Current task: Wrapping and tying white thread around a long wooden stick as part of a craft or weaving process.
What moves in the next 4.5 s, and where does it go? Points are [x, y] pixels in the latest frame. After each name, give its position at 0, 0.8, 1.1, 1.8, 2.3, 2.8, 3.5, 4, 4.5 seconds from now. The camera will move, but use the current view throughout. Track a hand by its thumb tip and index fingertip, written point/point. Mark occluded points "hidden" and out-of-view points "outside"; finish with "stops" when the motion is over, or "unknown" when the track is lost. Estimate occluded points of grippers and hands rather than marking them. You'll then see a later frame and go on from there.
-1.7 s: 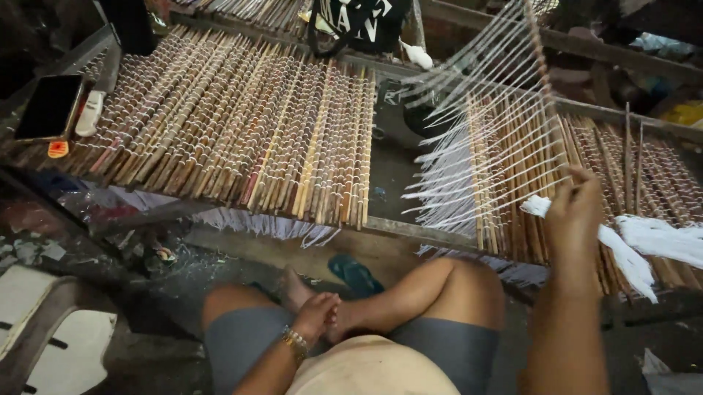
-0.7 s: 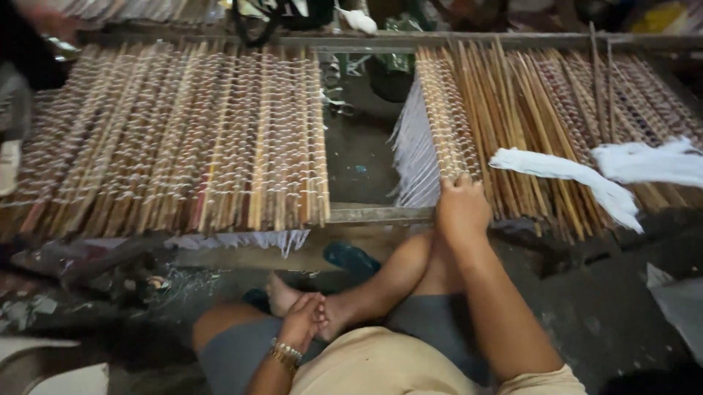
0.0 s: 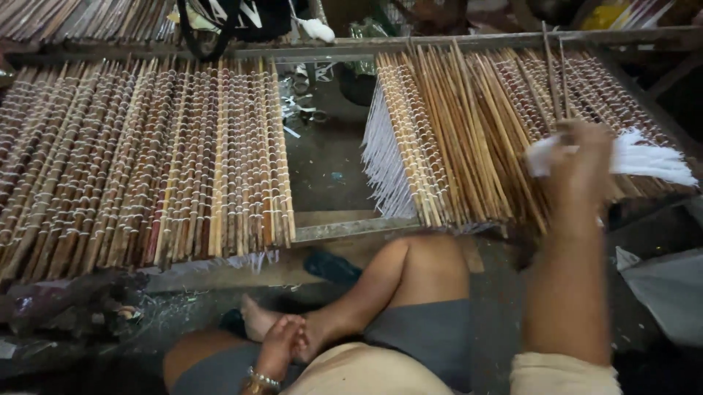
bundle of white thread: [555, 156] [323, 315] [310, 313] [294, 315] [290, 315] [288, 298] [259, 289] [270, 324] [201, 329]
long wooden stick: hidden hidden hidden [490, 139] [495, 127] [520, 147] [350, 322] [376, 309] [286, 276]
left hand: [299, 318]/[302, 321] [333, 318]/[334, 301] [311, 304]/[319, 297] [294, 303]/[304, 292] [290, 299]/[299, 285] [278, 288]/[294, 268] [262, 274]/[267, 258] [286, 289]/[287, 284] [154, 308]/[182, 284]
right hand: [561, 143]/[549, 125] [495, 172]/[496, 162] [490, 174]/[500, 168] [489, 177]/[500, 171] [495, 179]/[511, 153] [540, 151]/[546, 145] [339, 321]/[350, 322] [366, 312]/[379, 294] [449, 264]/[417, 248]

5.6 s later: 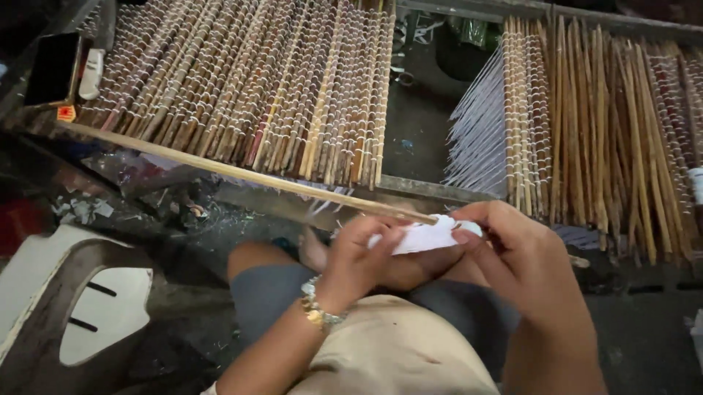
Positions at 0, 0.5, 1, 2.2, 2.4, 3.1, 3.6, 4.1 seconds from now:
bundle of white thread: [423, 237] [420, 258] [427, 254] [422, 259] [429, 264] [425, 258] [427, 259] [420, 253]
long wooden stick: [324, 195] [415, 235] [343, 201] [360, 193] [353, 196] [358, 197] [386, 201] [366, 184]
left hand: [399, 227]/[406, 210] [390, 231]/[401, 240] [424, 240]/[438, 235] [398, 217]/[410, 226] [422, 243]/[417, 240] [416, 221]/[419, 228] [376, 212]/[377, 210] [349, 187]/[355, 210]
right hand: [463, 233]/[456, 222] [444, 252]/[442, 234] [457, 238]/[456, 227] [452, 234]/[462, 233] [443, 235]/[456, 237] [443, 232]/[455, 232] [461, 226]/[472, 230] [448, 222]/[456, 222]

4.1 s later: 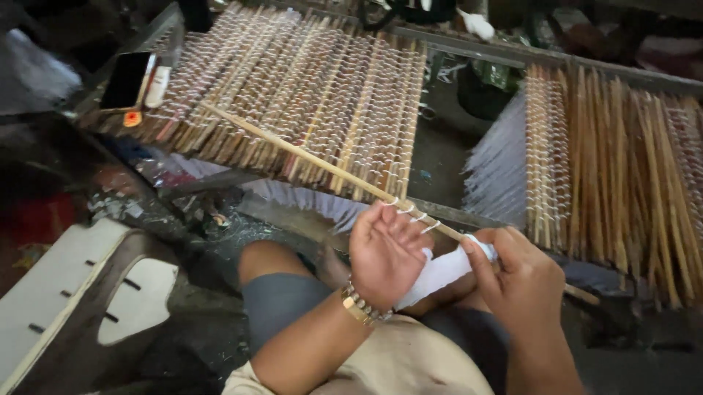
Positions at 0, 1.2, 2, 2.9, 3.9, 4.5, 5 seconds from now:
bundle of white thread: [443, 271] [544, 281] [461, 277] [464, 266] [450, 270] stops
long wooden stick: [395, 202] [473, 165] [402, 207] [390, 205] [399, 211] [396, 203] [409, 195]
left hand: [380, 203]/[384, 224] [344, 239]/[345, 247] [450, 245]/[461, 252] [454, 250]/[457, 254] [424, 239]/[429, 237] [409, 218]/[405, 219] [344, 176]/[352, 189]
right hand: [472, 243]/[479, 245] [581, 244]/[592, 233] [488, 253]/[496, 257] [487, 252]/[486, 255] [492, 253]/[486, 236] [489, 247]/[485, 239] [495, 243]/[492, 235]

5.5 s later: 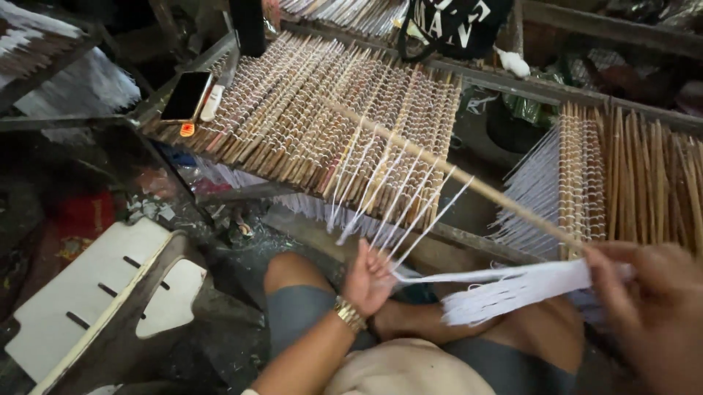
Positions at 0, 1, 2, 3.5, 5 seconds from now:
bundle of white thread: [527, 287] [494, 303] [499, 299] [491, 301] [504, 293]
long wooden stick: [511, 205] [397, 214] [408, 214] [411, 220] [436, 221]
left hand: [361, 241]/[369, 264] [487, 288]/[497, 288] [488, 294]/[491, 296] [472, 281]/[473, 273] [388, 219]/[394, 245]
right hand: [591, 258]/[590, 249] [525, 288]/[525, 283] [510, 290]/[518, 292] [525, 290]/[522, 284] [551, 280]/[543, 264]

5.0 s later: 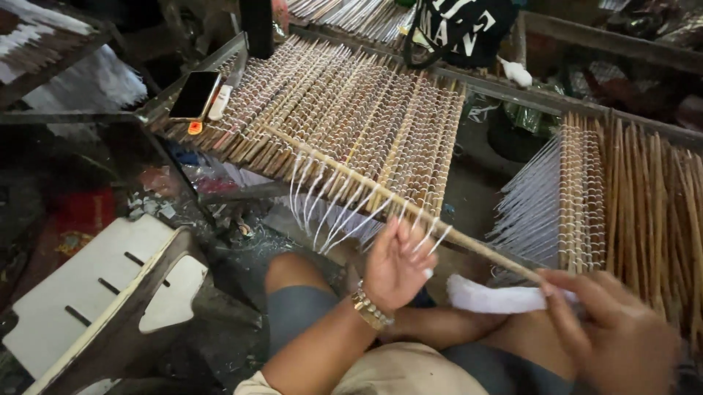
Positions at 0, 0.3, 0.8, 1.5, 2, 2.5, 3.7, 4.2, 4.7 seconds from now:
bundle of white thread: [505, 298] [533, 320] [507, 304] [518, 308] [498, 302] [499, 308] [506, 312] [501, 303] [493, 294]
long wooden stick: [439, 226] [481, 194] [408, 219] [372, 187] [379, 177] [377, 184] [385, 182] [366, 166] [383, 171]
left hand: [392, 222]/[398, 249] [360, 262]/[365, 271] [479, 264]/[495, 264] [502, 295]/[498, 298] [474, 258]/[480, 267] [478, 265]/[490, 276] [450, 243]/[452, 247] [449, 242]/[449, 265] [419, 215]/[431, 226]
right hand: [552, 286]/[545, 270] [608, 280]/[606, 259] [548, 305]/[536, 287] [530, 294]/[532, 296] [533, 291]/[532, 276] [528, 293]/[534, 282] [558, 295]/[535, 281] [526, 284]/[524, 276] [540, 271]/[543, 268]

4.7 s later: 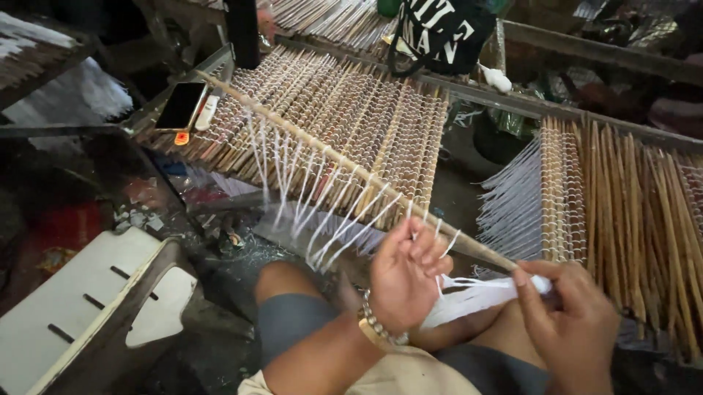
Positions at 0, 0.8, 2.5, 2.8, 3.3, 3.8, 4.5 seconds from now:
bundle of white thread: [478, 296] [496, 288] outside outside outside stops
long wooden stick: [368, 178] [357, 183] [279, 205] [287, 199] [337, 177] [326, 165] [333, 160]
left hand: [404, 221]/[416, 231] [499, 294]/[495, 285] [374, 248]/[384, 249] [398, 257]/[408, 259] [505, 288]/[512, 287] [475, 276]/[494, 287] [502, 298]/[505, 298]
right hand: [523, 272]/[526, 268] [535, 282]/[524, 267] outside [604, 244]/[615, 230] [532, 302]/[514, 287] [519, 296]/[524, 290] [539, 298]/[529, 278]

